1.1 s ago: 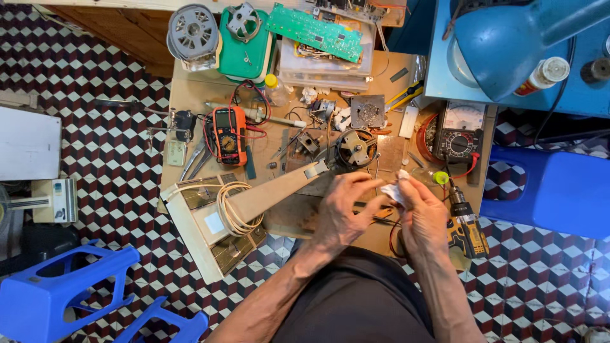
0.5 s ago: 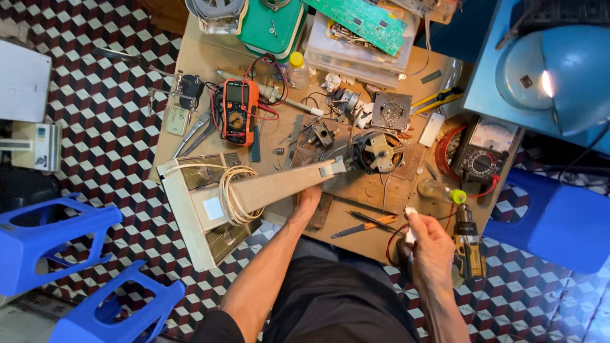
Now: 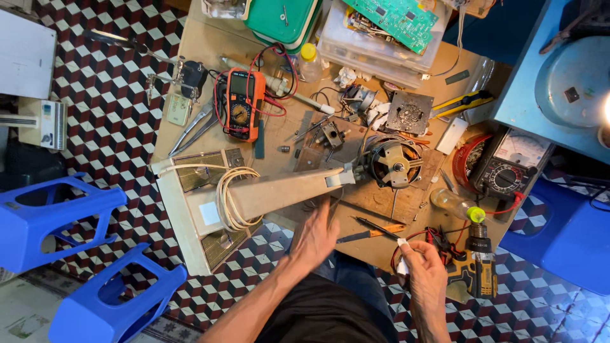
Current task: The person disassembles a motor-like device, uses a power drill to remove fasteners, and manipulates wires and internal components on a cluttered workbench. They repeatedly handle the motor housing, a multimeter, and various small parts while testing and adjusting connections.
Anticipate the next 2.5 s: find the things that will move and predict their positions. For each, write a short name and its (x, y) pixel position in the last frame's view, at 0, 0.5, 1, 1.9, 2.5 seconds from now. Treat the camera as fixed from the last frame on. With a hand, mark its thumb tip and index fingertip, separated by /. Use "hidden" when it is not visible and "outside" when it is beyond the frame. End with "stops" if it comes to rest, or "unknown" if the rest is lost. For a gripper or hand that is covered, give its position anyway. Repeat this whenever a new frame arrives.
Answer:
crumpled white tissue: (402, 259) (405, 261) (397, 259) (459, 271) hidden
small metal motor housing part: (330, 134) (335, 138) (340, 134) (411, 219) (430, 233)
left hand: (337, 218)/(333, 201) (337, 154)/(335, 114) (341, 150)/(341, 118) (452, 288)/(453, 233) (450, 296)/(474, 252)
right hand: (407, 245)/(405, 244) (419, 251)/(409, 248) (407, 251)/(402, 244) (457, 284)/(470, 274) (465, 295)/(467, 279)

